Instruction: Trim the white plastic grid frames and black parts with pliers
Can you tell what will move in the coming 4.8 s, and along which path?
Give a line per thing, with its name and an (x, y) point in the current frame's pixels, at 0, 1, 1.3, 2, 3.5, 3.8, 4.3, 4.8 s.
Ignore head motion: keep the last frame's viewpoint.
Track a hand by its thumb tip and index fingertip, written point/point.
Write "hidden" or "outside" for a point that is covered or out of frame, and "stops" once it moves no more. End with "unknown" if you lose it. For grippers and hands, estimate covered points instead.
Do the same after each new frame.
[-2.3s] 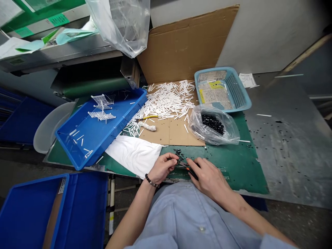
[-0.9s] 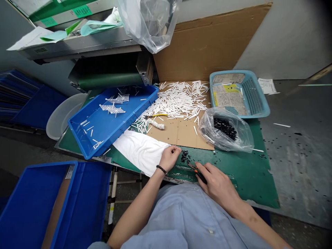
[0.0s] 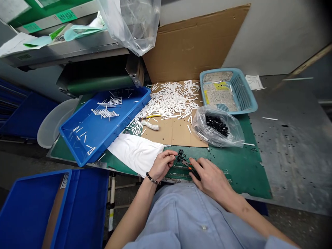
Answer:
handful of small black parts: (172, 158) (174, 160) (174, 161) (175, 153) (181, 161) (180, 161) (174, 161) (177, 152)
left hand: (176, 157)/(177, 155) (182, 162)/(181, 160) (182, 163)/(181, 161) (178, 150)/(177, 155) (185, 159)/(181, 162) (186, 160)/(181, 163) (177, 158)/(175, 159) (180, 149)/(180, 152)

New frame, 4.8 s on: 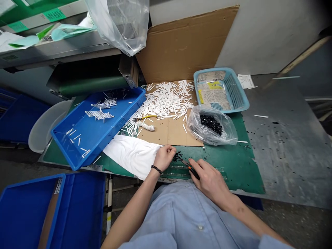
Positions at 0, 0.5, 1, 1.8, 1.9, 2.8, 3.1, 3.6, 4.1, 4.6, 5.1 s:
handful of small black parts: (173, 152) hidden hidden hidden hidden (175, 160) (175, 161) (175, 161) (176, 161) (177, 164) (173, 164)
left hand: (175, 149)/(176, 152) (177, 151)/(176, 153) (176, 150)/(174, 152) (175, 151)/(174, 152) (175, 150)/(174, 152) (178, 158)/(175, 163) (177, 160)/(175, 164) (178, 160)/(174, 164) (178, 160)/(175, 164) (180, 163)/(175, 167) (176, 162)/(172, 165)

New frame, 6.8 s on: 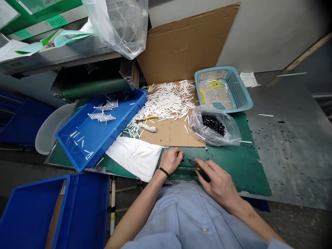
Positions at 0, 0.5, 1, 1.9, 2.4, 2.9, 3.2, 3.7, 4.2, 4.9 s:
handful of small black parts: (179, 154) (180, 156) (181, 159) (182, 160) (175, 162) (178, 158) (180, 158) (183, 159) (183, 160) (170, 159)
left hand: (182, 152)/(183, 155) (182, 153)/(183, 155) (184, 156)/(181, 161) (185, 158)/(181, 162) (180, 158)/(179, 160) (180, 153)/(182, 156) (183, 155)/(183, 156) (185, 157)/(184, 160) (187, 159)/(182, 163) (171, 158)/(170, 157)

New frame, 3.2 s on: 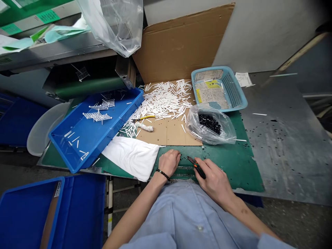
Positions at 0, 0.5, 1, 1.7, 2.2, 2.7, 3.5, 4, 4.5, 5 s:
black and orange pliers: (197, 167) (194, 167) (193, 169) stops
handful of small black parts: (177, 157) (180, 158) (180, 160) (168, 158) (171, 155) (169, 158) (173, 160) (171, 161) (170, 161) (163, 164)
left hand: (180, 155)/(181, 155) (182, 156)/(181, 159) (184, 158)/(179, 162) (168, 158)/(168, 156) (176, 154)/(177, 154) (174, 153)/(173, 154) (181, 161)/(181, 160) (181, 163)/(181, 163) (179, 163)/(179, 162) (168, 160)/(169, 162)
right hand: (197, 170)/(194, 160) (195, 169)/(193, 158) (196, 171)/(191, 160) (196, 171)/(191, 161) (196, 172)/(191, 161) (193, 171)/(190, 160) (193, 172)/(189, 161) stops

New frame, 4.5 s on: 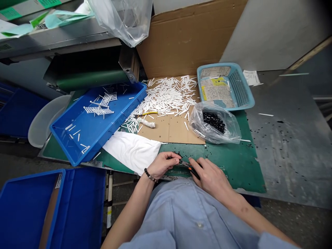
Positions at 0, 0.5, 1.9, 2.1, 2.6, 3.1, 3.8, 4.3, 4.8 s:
handful of small black parts: (172, 158) (165, 161) (178, 160) (179, 160) (175, 161) (169, 151) (169, 152) (180, 159) (181, 161)
left hand: (182, 160)/(181, 160) (170, 157)/(171, 159) (183, 158)/(179, 161) (183, 159)/(179, 161) (179, 159)/(175, 161) (173, 150)/(174, 152) (178, 152)/(175, 156) (184, 155)/(179, 159) (185, 157)/(178, 163)

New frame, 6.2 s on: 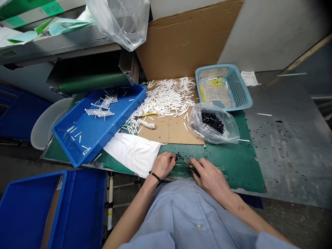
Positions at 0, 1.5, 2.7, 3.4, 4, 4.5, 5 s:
black and orange pliers: (192, 168) (191, 171) (190, 173) (199, 176) (218, 185) (213, 184) (245, 180)
handful of small black parts: (172, 158) (171, 162) (167, 164) (175, 164) (187, 164) (185, 167) (207, 123)
left hand: (173, 160)/(177, 160) (179, 163)/(176, 163) (177, 166)/(175, 166) (182, 168)/(185, 166) (201, 170)/(198, 168) (201, 175)/(197, 171) (211, 124)/(212, 118)
right hand: (195, 170)/(191, 160) (194, 172)/(189, 161) (194, 174)/(188, 165) (201, 177)/(195, 165) (218, 186)/(212, 166) (219, 186)/(209, 171) (245, 183)/(241, 167)

